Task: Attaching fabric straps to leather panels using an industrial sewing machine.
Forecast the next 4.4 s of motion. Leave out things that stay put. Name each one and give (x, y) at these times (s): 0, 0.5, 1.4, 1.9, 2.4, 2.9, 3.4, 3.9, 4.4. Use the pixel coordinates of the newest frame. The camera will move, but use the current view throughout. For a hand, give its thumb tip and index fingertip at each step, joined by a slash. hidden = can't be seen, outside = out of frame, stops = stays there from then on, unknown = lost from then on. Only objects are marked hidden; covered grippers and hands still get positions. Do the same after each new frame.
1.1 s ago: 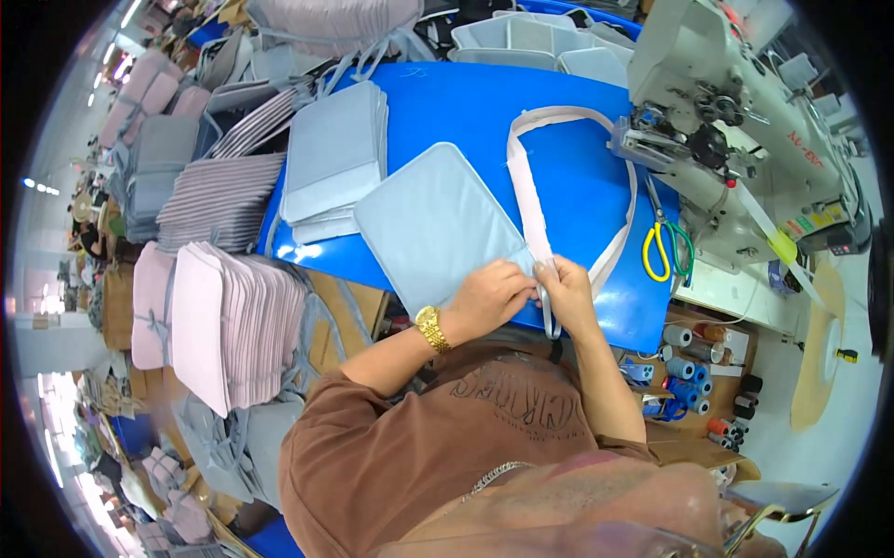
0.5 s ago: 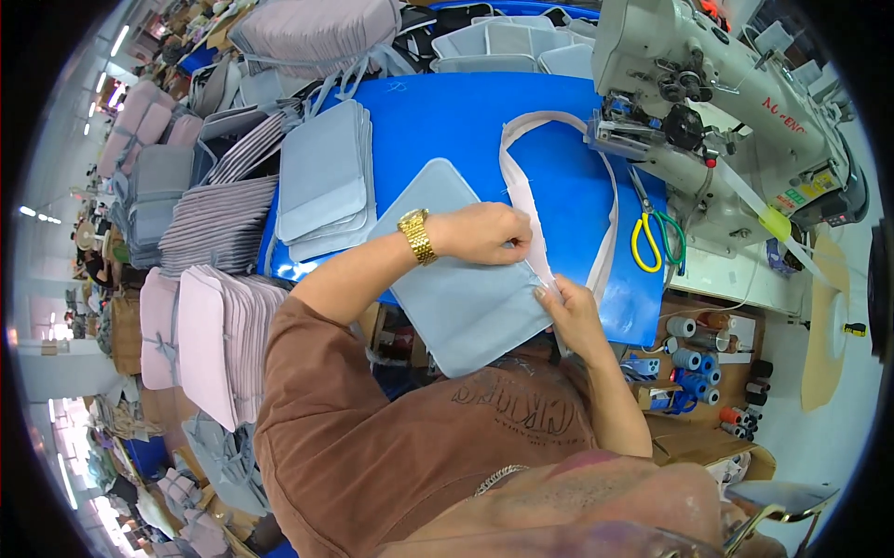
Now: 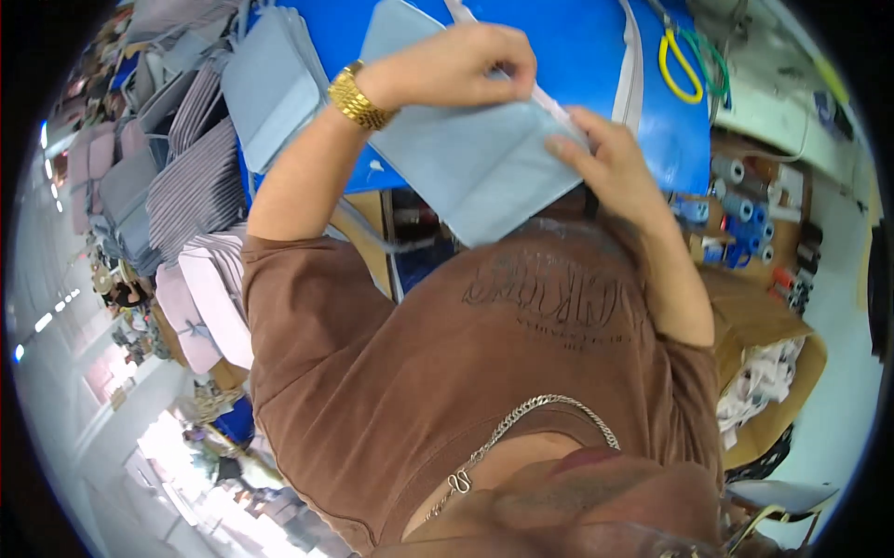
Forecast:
light blue-gray leather panel: (458, 139) (467, 149) (471, 140) (509, 85) (543, 43) (543, 26) outside outside outside
pale pink fabric strap loop: (549, 105) (543, 114) (487, 32) (623, 23) outside outside outside (591, 15) (592, 10)
left hand: (524, 89)/(522, 86) (522, 101)/(521, 95) (530, 100)/(515, 89) outside outside outside outside (542, 0)/outside outside
right hand: (549, 144)/(548, 126) (547, 151)/(550, 150) (549, 130)/(563, 144) (615, 80)/(627, 105) (647, 51)/(649, 77) (640, 35)/(632, 63) outside/(587, 5) outside outside

